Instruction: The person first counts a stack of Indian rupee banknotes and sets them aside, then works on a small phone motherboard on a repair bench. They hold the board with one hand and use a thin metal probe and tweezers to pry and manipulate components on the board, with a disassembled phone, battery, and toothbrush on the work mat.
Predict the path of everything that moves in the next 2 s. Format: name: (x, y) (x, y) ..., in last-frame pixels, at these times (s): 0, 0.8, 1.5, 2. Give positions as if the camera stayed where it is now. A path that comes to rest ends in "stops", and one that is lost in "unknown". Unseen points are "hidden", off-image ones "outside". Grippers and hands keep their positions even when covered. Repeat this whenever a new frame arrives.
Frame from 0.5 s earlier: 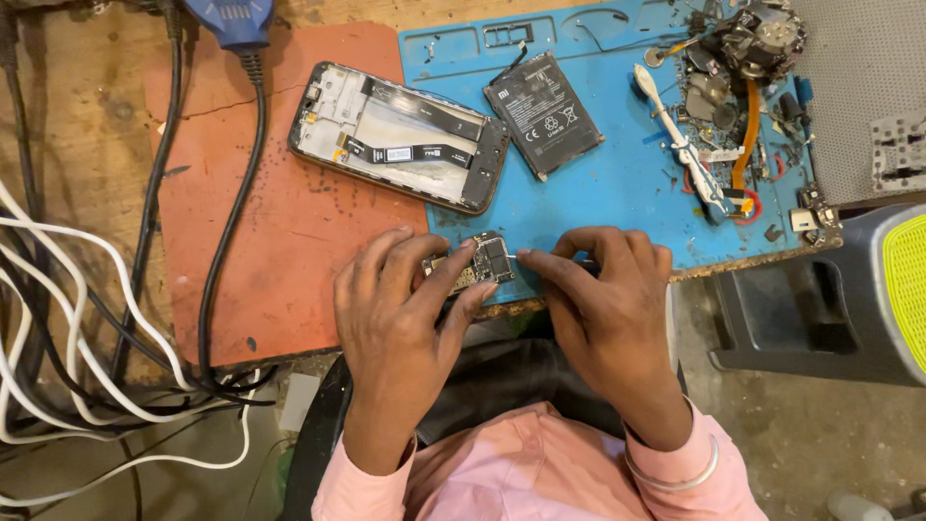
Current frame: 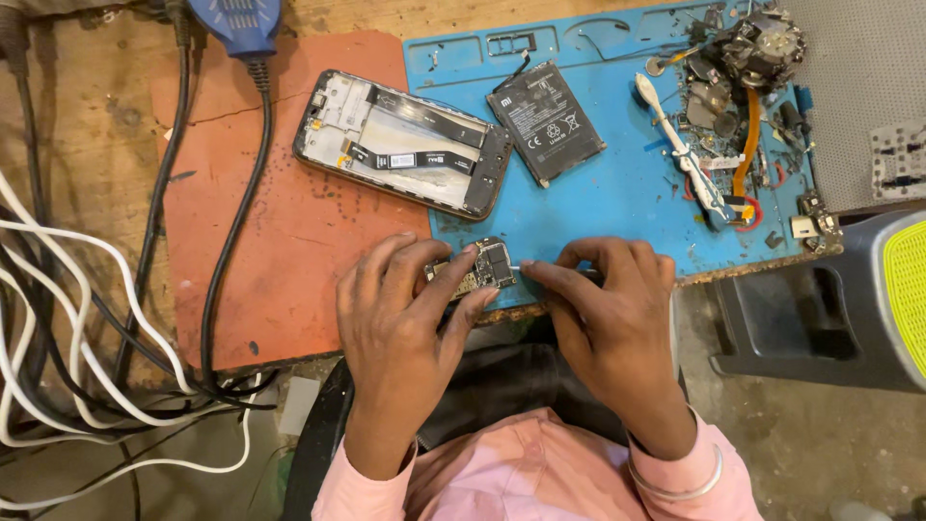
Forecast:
thin metal probe: (521, 268) (518, 258) (518, 260) (511, 247)

